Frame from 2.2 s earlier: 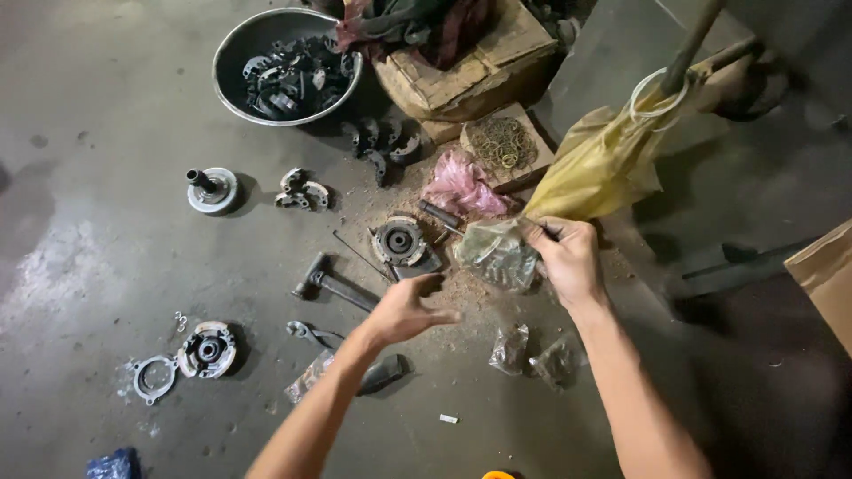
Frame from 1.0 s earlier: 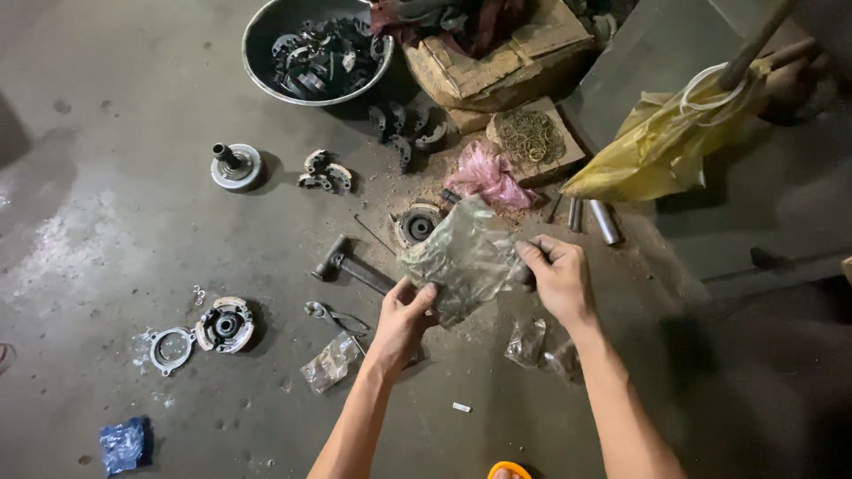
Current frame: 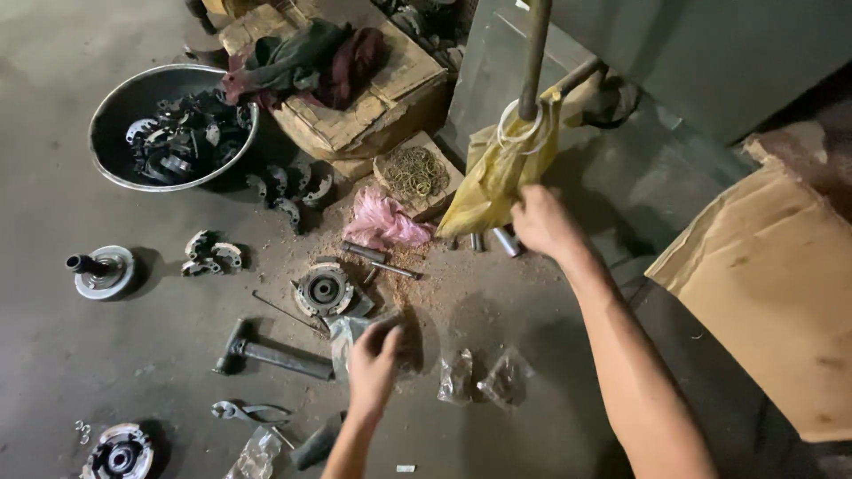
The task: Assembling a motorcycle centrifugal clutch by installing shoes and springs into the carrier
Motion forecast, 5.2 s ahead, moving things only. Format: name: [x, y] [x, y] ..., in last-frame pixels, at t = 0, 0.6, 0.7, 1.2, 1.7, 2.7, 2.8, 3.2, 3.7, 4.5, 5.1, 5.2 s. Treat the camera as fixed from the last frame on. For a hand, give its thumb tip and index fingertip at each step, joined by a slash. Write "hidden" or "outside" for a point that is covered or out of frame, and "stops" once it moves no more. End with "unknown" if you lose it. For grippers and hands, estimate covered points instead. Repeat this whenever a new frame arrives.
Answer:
yellow plastic bag: [499, 176] [476, 195] [475, 194] [481, 187] [486, 190] [488, 193] [488, 194] [492, 198] [492, 197] [494, 201] [511, 181] [511, 176]
left hand: [397, 331]/[398, 319] [406, 211]/[445, 206] [404, 210]/[439, 205] [440, 212]/[458, 205] [469, 232]/[458, 222] [464, 237]/[471, 226] [462, 237]/[470, 225] [473, 239]/[481, 227] [468, 244]/[478, 226] [469, 252]/[476, 247] [454, 249]/[447, 237] [439, 263]/[429, 243]
right hand: [517, 208]/[511, 200] [493, 211]/[476, 217] [491, 217]/[482, 225] [484, 229]/[493, 231] [501, 250]/[507, 216] [509, 281]/[514, 246] [510, 281]/[513, 252] [490, 288]/[508, 247] [496, 290]/[497, 245] [487, 241]/[514, 221] [497, 262]/[512, 232] [496, 266]/[509, 230]

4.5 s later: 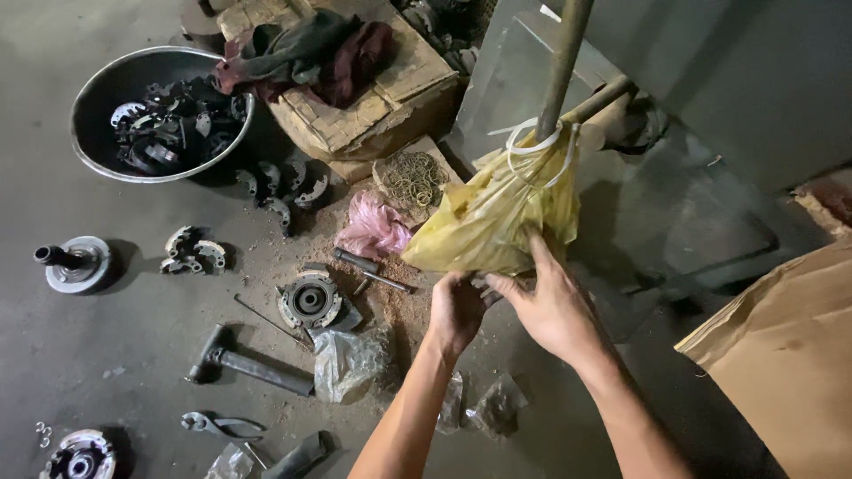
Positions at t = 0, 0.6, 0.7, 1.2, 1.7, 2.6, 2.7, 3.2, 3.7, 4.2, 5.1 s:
clear plastic bag of springs: [353, 365] [353, 365] [353, 365] [353, 365] [367, 359] outside outside outside outside outside outside
yellow plastic bag: [499, 216] [519, 196] [519, 190] [519, 190] [519, 190] hidden hidden hidden hidden hidden hidden
left hand: [470, 273]/[477, 268] [453, 269]/[446, 253] [437, 283]/[427, 259] [264, 307]/[256, 292] [136, 436]/[127, 414] outside outside outside outside outside outside
right hand: [490, 269]/[521, 246] [500, 291]/[518, 257] [499, 296]/[515, 257] [386, 358]/[382, 323] [390, 340]/[387, 334] outside outside outside outside outside outside

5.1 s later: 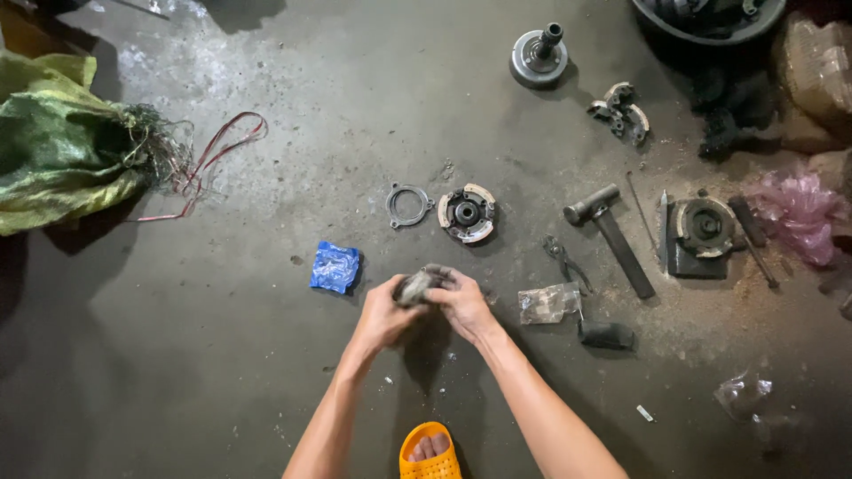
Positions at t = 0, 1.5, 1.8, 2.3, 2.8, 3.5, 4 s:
small metal clutch spring: hidden [432, 260] [407, 278] stops
small metal clutch spring: hidden hidden hidden hidden [452, 254] [358, 215] [358, 215]
right hand: [418, 292]/[426, 268] [447, 271]/[448, 263] [437, 282]/[437, 274] [434, 286]/[435, 278] [458, 259]/[457, 256] [436, 286]/[439, 290] [449, 250]/[448, 249]

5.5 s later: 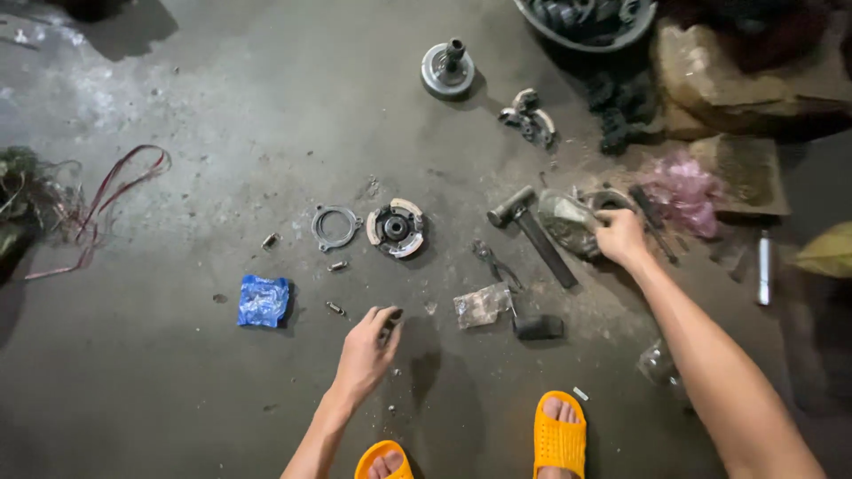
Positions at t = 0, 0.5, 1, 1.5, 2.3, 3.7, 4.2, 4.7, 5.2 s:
three-shoe clutch assembly: [395, 228] [395, 228] [395, 228] [392, 218] [403, 218] [386, 224] [378, 219] stops
small flat clear packet: [482, 306] [465, 313] [494, 278] [531, 233] stops
small metal clutch spring: [335, 309] [335, 309] [335, 309] [335, 309] [335, 309] [335, 309] [346, 288] [356, 268] [398, 257]
small metal clutch spring: [338, 266] [338, 266] [338, 266] [334, 255] [410, 209] hidden hidden hidden hidden
left hand: [397, 330]/[396, 311] [326, 332]/[325, 321] [310, 297]/[306, 289] [348, 272]/[349, 262] [418, 243]/[416, 244] [389, 264]/[363, 242] [337, 294]/[340, 275] [359, 275]/[354, 268] [399, 268]/[399, 262]
right hand: [604, 230]/[597, 215] [494, 304]/[497, 292] [505, 239]/[504, 216] [408, 214]/[392, 182] [448, 216]/[441, 209] [434, 236]/[433, 237] [442, 243]/[435, 238] [429, 260]/[421, 250] [415, 262]/[410, 254]

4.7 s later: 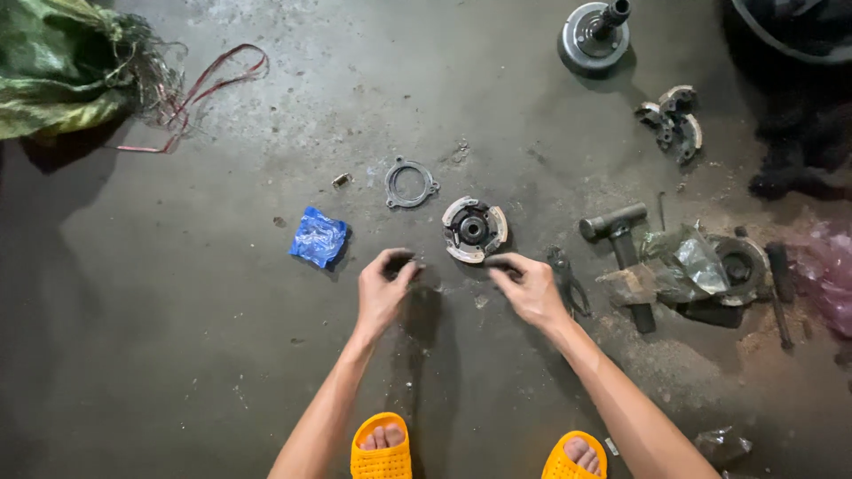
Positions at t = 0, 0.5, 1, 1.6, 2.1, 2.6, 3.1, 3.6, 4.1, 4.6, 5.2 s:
three-shoe clutch assembly: [474, 229] [474, 229] [474, 229] [474, 229] [474, 229] [474, 229] [467, 241] [467, 247] [458, 253] stops
small metal clutch spring: [417, 265] [464, 268] [471, 275] [473, 268] [475, 275] [476, 269] [482, 258] hidden hidden hidden hidden
small metal clutch spring: [341, 180] [341, 180] [341, 180] [341, 180] [341, 180] [341, 180] [341, 180] [341, 180] [341, 180] [416, 219] [489, 270]
left hand: [416, 270]/[412, 261] [459, 277]/[460, 270] [466, 285]/[467, 277] [472, 281]/[476, 274] [477, 286]/[475, 278] [471, 278]/[471, 270] [478, 264]/[472, 265] [468, 266]/[463, 256] [412, 221]/[411, 196] [418, 227]/[414, 209] [477, 278]/[480, 270]
right hand: [492, 278]/[487, 264] [476, 275]/[474, 265] [479, 282]/[477, 270] [481, 279]/[479, 269] [482, 276]/[479, 272] [497, 269]/[494, 264] [504, 255]/[502, 250] [488, 252]/[497, 231] [484, 283]/[484, 279] [477, 252]/[473, 237] [492, 269]/[491, 257]

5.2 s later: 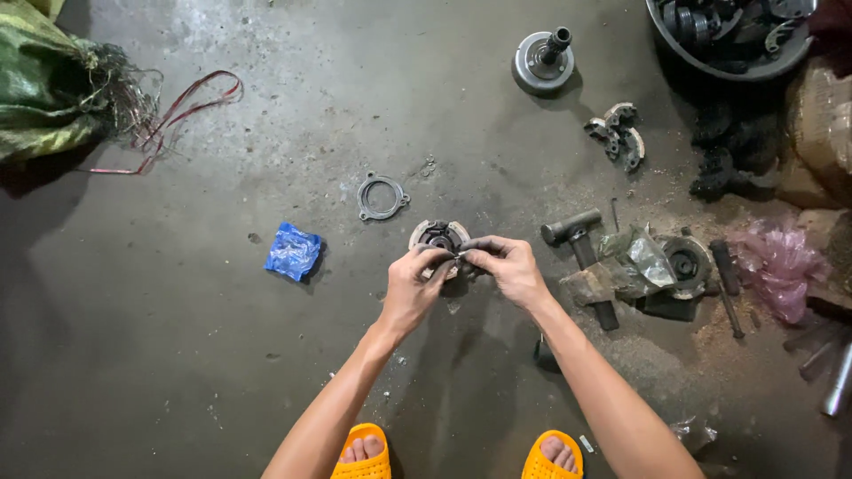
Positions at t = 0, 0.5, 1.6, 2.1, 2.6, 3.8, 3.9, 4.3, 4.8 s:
thin metal hook rod: [615, 216] [615, 216] [615, 216] [615, 216] [615, 216] hidden hidden [560, 211] [495, 298]
left hand: [450, 264]/[452, 256] [447, 268]/[447, 253] [457, 265]/[451, 264] [458, 264]/[452, 262] [450, 294]/[427, 232] [428, 269]/[412, 225] [424, 261]/[411, 224] [438, 255]/[439, 224] [450, 303]/[462, 288]
right hand: [466, 257]/[466, 246] [467, 262]/[466, 245] [464, 254]/[471, 239] [465, 251]/[476, 240] [521, 255]/[523, 254] [655, 194]/[661, 186] [672, 183]/[691, 170] [586, 242]/[587, 249] [533, 323]/[534, 315]

